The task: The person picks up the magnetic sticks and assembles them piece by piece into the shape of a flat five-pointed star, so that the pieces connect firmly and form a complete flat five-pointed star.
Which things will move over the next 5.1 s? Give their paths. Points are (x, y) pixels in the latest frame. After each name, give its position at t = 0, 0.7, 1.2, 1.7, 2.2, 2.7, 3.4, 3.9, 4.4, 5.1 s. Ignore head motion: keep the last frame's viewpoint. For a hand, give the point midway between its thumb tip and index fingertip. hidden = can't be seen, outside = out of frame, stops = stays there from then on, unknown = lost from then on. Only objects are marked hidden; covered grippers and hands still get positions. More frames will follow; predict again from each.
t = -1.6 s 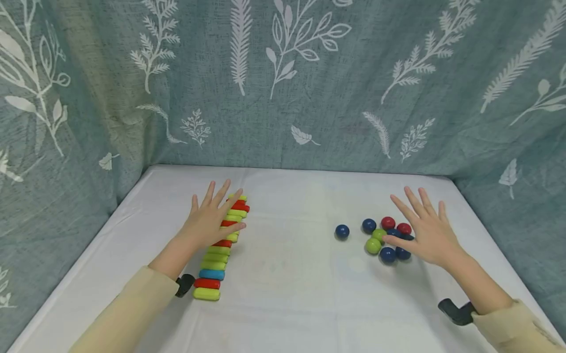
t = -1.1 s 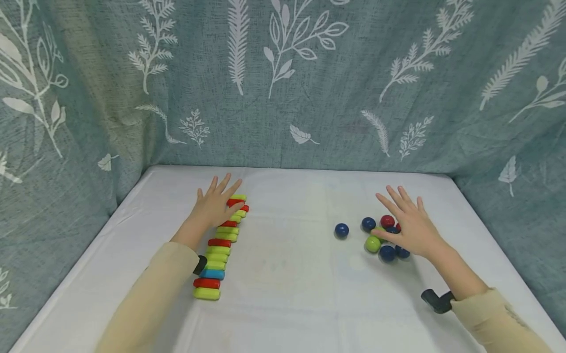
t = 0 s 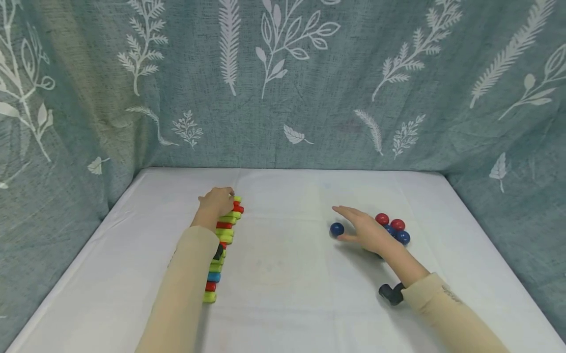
yellow-green magnetic stick: (236, 199) (249, 200) (264, 209) (276, 222) (289, 231) (299, 232) (299, 236) (303, 241) (312, 243) (314, 242)
dark blue magnetic ball: (337, 229) (337, 230) (337, 230) (332, 230) (320, 232) (313, 231) (313, 230) (312, 227) stops
left hand: (224, 196) (239, 199) (252, 205) (263, 221) (275, 230) (285, 232) (285, 235) (279, 230) (222, 197) (215, 202)
right hand: (322, 221) (320, 230) (320, 230) (317, 228) (306, 229) (299, 229) (298, 224) stops

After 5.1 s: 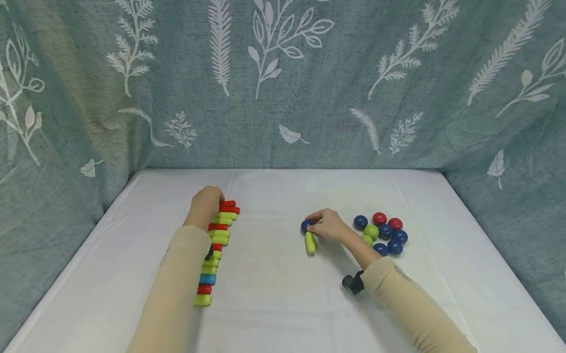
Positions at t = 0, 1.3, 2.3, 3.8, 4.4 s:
dark blue magnetic ball: (307, 227) (307, 227) (307, 227) (293, 234) (286, 231)
red magnetic stick: (227, 204) (266, 220) (291, 231) (282, 250) (282, 251)
left hand: (211, 203) (252, 222) (276, 232) (285, 231) (281, 228)
right hand: (295, 222) (296, 223) (296, 223) (332, 210) (340, 214)

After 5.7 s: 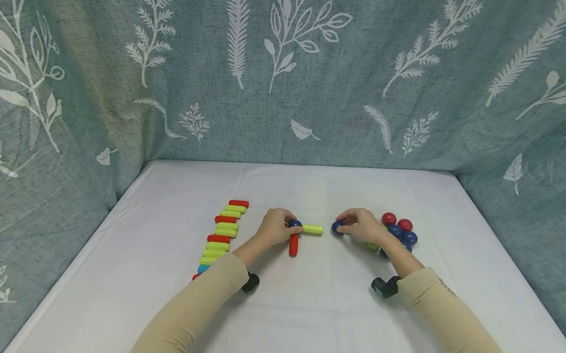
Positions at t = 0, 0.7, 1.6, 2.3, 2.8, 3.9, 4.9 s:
yellow-green magnetic stick: (312, 229) (313, 229) (309, 227) (301, 234) stops
dark blue magnetic ball: (295, 227) (295, 226) (294, 235) (295, 251) stops
red magnetic stick: (294, 245) (294, 245) (305, 250) (313, 255) stops
dark blue magnetic ball: (338, 227) (329, 230) (322, 219) (306, 220) (301, 219) stops
red magnetic stick: (239, 203) (239, 203) (239, 203) (239, 203) (239, 203) (241, 203) (277, 200)
left hand: (288, 223) (288, 224) (285, 234) (287, 247) (279, 236) (227, 202) (264, 199)
right hand: (325, 223) (316, 226) (315, 227) (306, 254) stops

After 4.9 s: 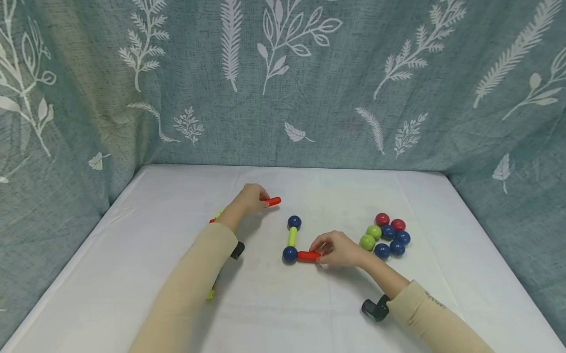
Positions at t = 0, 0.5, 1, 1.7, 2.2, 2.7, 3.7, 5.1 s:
yellow-green magnetic stick: (293, 236) (293, 236) (293, 236) (293, 236) (294, 243) (298, 252) stops
dark blue magnetic ball: (290, 254) (290, 254) (290, 254) (290, 254) (303, 260) (312, 266) (309, 267) (305, 270)
red magnetic stick: (309, 256) (309, 256) (308, 257) (310, 257) (319, 253) (324, 254) (322, 256) (320, 260)
dark blue magnetic ball: (294, 223) (294, 223) (294, 223) (296, 221) (289, 226) (286, 236) stops
red magnetic stick: (272, 202) (302, 205) (312, 214) (311, 219) (300, 219) (294, 225) stops
red magnetic ball: (382, 220) (382, 220) (382, 220) (382, 220) (382, 220) (382, 220) (382, 220) (315, 214)
left hand: (259, 201) (287, 206) (297, 214) (294, 219) (285, 223) (283, 231) stops
right hand: (304, 255) (303, 255) (303, 256) (304, 255) (312, 248) (331, 225) (367, 213) (303, 210)

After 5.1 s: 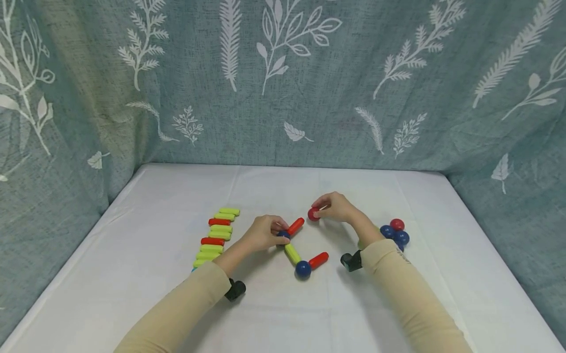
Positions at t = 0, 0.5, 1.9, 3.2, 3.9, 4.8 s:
yellow-green magnetic stick: (293, 254) (293, 254) (309, 261) stops
dark blue magnetic ball: (303, 270) (304, 268) (327, 264) (328, 264) (328, 265) hidden
red magnetic stick: (318, 260) (320, 259) (327, 247) stops
dark blue magnetic ball: (283, 236) (284, 236) (289, 255) stops
red magnetic stick: (295, 227) (297, 226) (287, 240) stops
red magnetic ball: (314, 214) (306, 214) (284, 224) stops
yellow-green magnetic stick: (229, 211) (229, 211) (229, 211) (229, 211) (231, 210) (284, 205)
left hand: (278, 233) (279, 233) (283, 254) (227, 204) (218, 207) (269, 204)
right hand: (302, 210) (295, 211) (311, 259) stops

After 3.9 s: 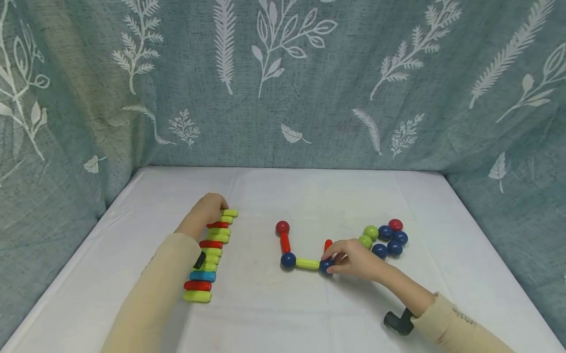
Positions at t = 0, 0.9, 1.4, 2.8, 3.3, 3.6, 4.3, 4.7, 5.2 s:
yellow-green magnetic stick: (228, 213) (282, 207) (299, 218) (296, 219) stops
red magnetic ball: (395, 226) (395, 226) (395, 226) (395, 226) (395, 226) (395, 226) (395, 225) (395, 224) (385, 212)
left hand: (216, 210) (267, 206) (285, 217) (277, 223) stops

